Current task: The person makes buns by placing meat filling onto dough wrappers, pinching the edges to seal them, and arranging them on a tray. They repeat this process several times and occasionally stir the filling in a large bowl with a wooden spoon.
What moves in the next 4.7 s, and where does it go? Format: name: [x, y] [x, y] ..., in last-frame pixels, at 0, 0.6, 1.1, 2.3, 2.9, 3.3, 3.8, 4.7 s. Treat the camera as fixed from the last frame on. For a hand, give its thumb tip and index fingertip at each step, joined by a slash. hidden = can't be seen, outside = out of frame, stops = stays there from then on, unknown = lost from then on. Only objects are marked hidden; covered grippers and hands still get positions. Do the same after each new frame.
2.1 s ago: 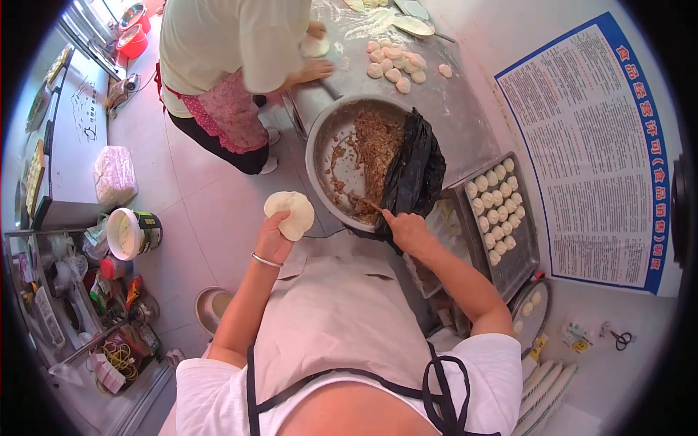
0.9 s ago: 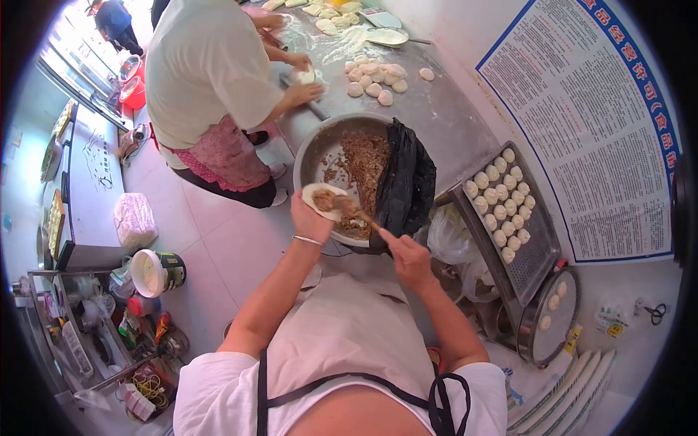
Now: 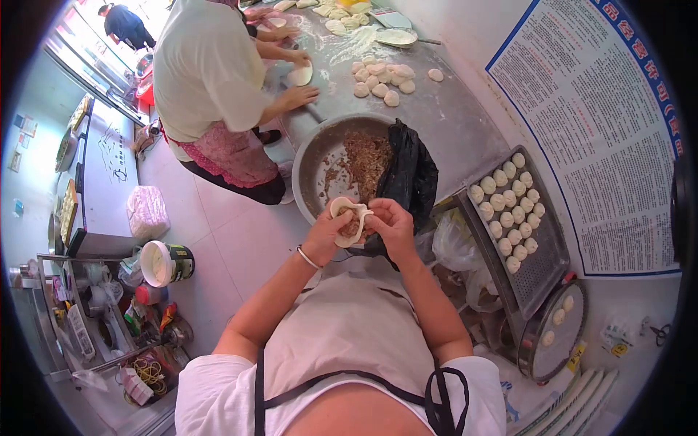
dough wrapper / filled bun: [349, 221] [380, 230] [386, 217] [404, 226] [461, 241] [506, 241] [530, 252] [542, 217]
wooden spoon: [380, 228] [394, 234] [394, 234] [394, 234] [394, 234] [394, 234] [394, 234] hidden
left hand: [350, 212]/[354, 203] [370, 197]/[391, 213] [364, 201]/[387, 201] [395, 206]/[407, 207] [446, 218]/[460, 221] [500, 223]/[503, 223] [518, 220]/[526, 241] [436, 200]/[430, 192]
right hand: [369, 215]/[368, 208] [391, 222]/[390, 212] [396, 218]/[398, 207] [412, 226]/[412, 221] [468, 240]/[468, 236] [506, 239]/[502, 233] [534, 264]/[542, 249] [534, 226]/[537, 217]

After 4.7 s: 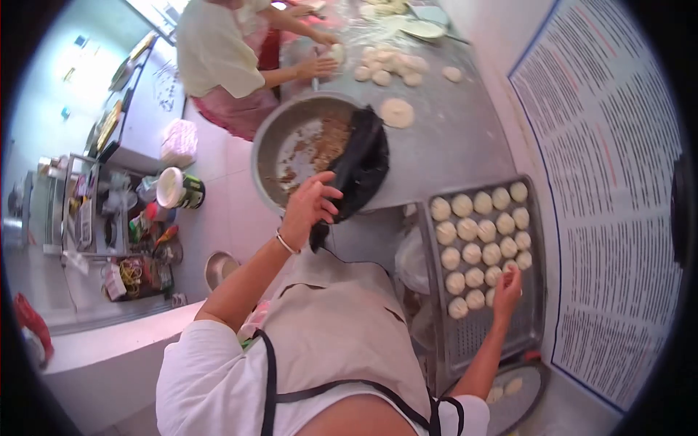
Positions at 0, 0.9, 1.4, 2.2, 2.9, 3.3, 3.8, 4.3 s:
dough wrapper / filled bun: [510, 268] [439, 260] stops
wooden spoon: hidden [313, 148] [270, 202] [255, 181] [296, 178] [280, 181] [255, 183] [281, 220]
large metal bowl of meat filling: [314, 156] [314, 161] [315, 172] [310, 171] [301, 166] [301, 166] [317, 174] [315, 174]
left hand: [317, 182]/[331, 176] [268, 121]/[270, 136] [252, 157]/[266, 167] [249, 152]/[259, 162] [263, 190]/[273, 169] [245, 162]/[252, 156] [257, 143]/[267, 142] [258, 146]/[265, 148]
right hand: [499, 275]/[508, 265] [309, 162]/[308, 169] [269, 193]/[266, 202] [246, 195]/[241, 205] [282, 196]/[277, 199] [274, 185]/[270, 190] [243, 190]/[240, 197] [268, 230]/[274, 235]

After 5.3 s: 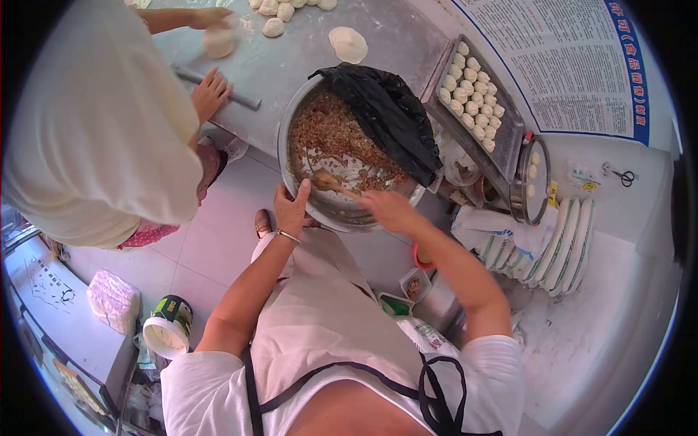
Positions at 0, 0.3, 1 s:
wooden spoon: [340, 189] [402, 197] [388, 194]
left hand: [307, 180]/[301, 186] [295, 177]/[295, 187] [315, 196]/[303, 190]
right hand: [367, 208]/[365, 206] [419, 211]/[422, 211] [410, 207]/[410, 207]

